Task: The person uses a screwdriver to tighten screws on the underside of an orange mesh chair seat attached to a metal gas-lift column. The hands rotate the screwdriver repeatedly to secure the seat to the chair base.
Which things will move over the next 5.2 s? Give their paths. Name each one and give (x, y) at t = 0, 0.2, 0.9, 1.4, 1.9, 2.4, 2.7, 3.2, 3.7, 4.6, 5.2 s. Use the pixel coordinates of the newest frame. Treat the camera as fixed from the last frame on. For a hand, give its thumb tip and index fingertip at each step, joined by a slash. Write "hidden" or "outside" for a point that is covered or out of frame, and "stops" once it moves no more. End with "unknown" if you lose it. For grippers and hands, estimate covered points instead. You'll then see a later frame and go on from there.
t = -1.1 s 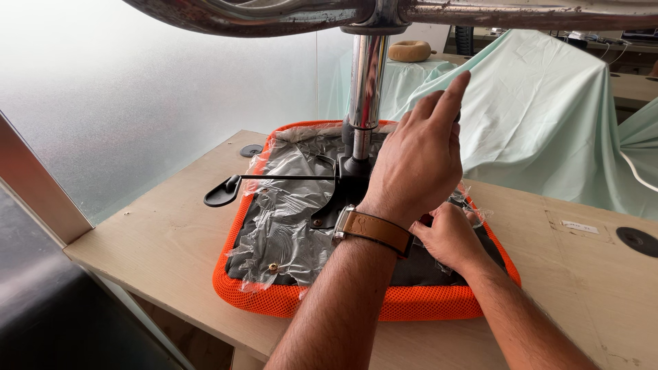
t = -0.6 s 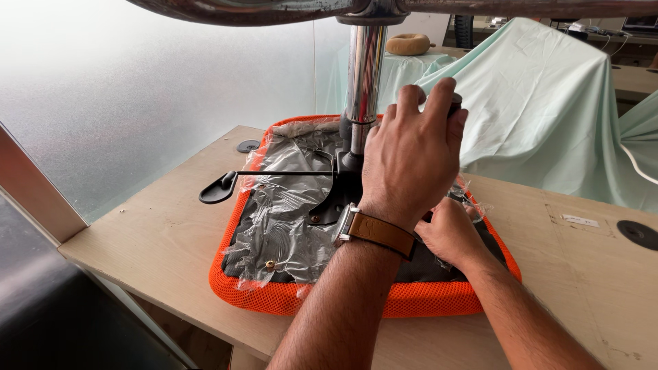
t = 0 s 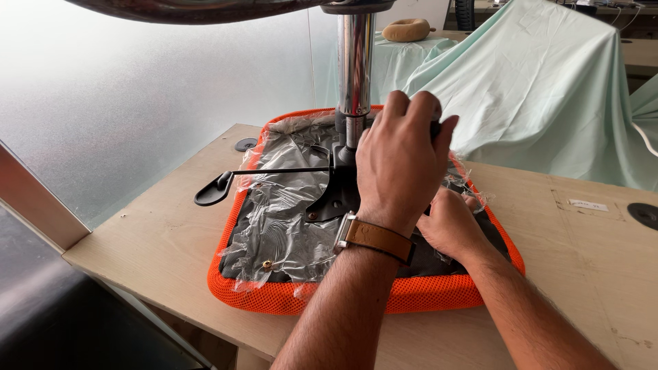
black-handled screwdriver: (435, 125) (427, 121) (389, 112) (412, 105) (439, 89) (450, 87) (447, 95) (451, 93) (432, 94) (455, 97) (456, 99)
left hand: (456, 120)/(429, 114) (454, 119)/(420, 113) (417, 115)/(382, 83) (438, 112)/(404, 71) (460, 95)/(447, 63) (456, 95)/(459, 53) (467, 106)/(444, 57) (457, 109)/(451, 76) (449, 94)/(449, 58) (476, 98)/(478, 64) (484, 108)/(465, 76)

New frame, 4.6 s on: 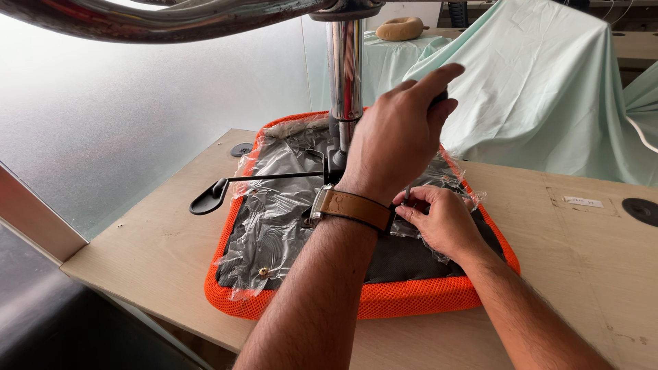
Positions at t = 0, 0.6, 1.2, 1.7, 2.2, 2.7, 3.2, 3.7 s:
black-handled screwdriver: (438, 100) (439, 102) (446, 94) (447, 97) (442, 104) (441, 93) (446, 93) (457, 94)
left hand: (458, 101)/(459, 67) (467, 110)/(447, 78) (456, 98)/(451, 59) (457, 103)/(453, 71) (468, 110)/(444, 83) (452, 103)/(446, 53) (442, 94)/(451, 69) (446, 97)/(454, 78)

